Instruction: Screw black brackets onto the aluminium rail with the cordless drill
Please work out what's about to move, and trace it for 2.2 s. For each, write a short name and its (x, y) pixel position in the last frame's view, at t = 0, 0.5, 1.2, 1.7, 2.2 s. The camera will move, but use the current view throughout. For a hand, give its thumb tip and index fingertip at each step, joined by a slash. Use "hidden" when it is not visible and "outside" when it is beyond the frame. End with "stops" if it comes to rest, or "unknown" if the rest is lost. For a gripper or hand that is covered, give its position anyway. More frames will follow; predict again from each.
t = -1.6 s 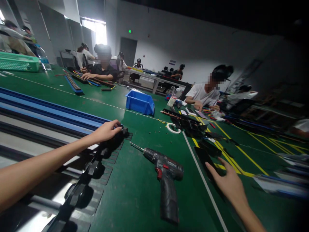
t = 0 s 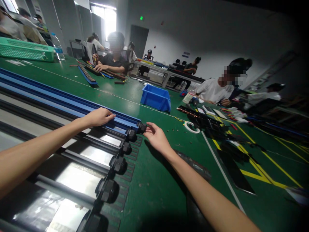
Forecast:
right hand: (144, 133)/(145, 123) (140, 137)/(141, 122) (138, 137)/(138, 120) (138, 137)/(137, 121) (138, 135)/(137, 130)

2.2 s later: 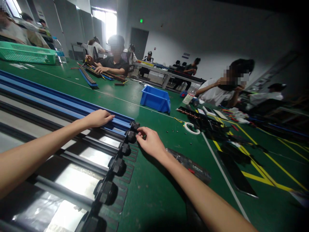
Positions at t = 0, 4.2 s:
blue rail with black end bracket: (65, 100) (72, 99)

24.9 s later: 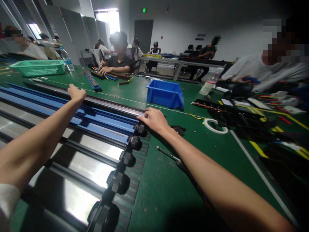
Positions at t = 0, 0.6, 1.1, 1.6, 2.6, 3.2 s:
left hand: (85, 90)/(81, 85) (113, 109)/(112, 112) (112, 109)/(110, 111) (105, 108)/(103, 110) (98, 105)/(94, 108) (98, 105)/(93, 108)
right hand: (137, 116)/(145, 120) (146, 112)/(147, 117) (149, 123)/(156, 125) (144, 122)/(147, 124) (146, 121)/(147, 126) (145, 122)/(146, 127)

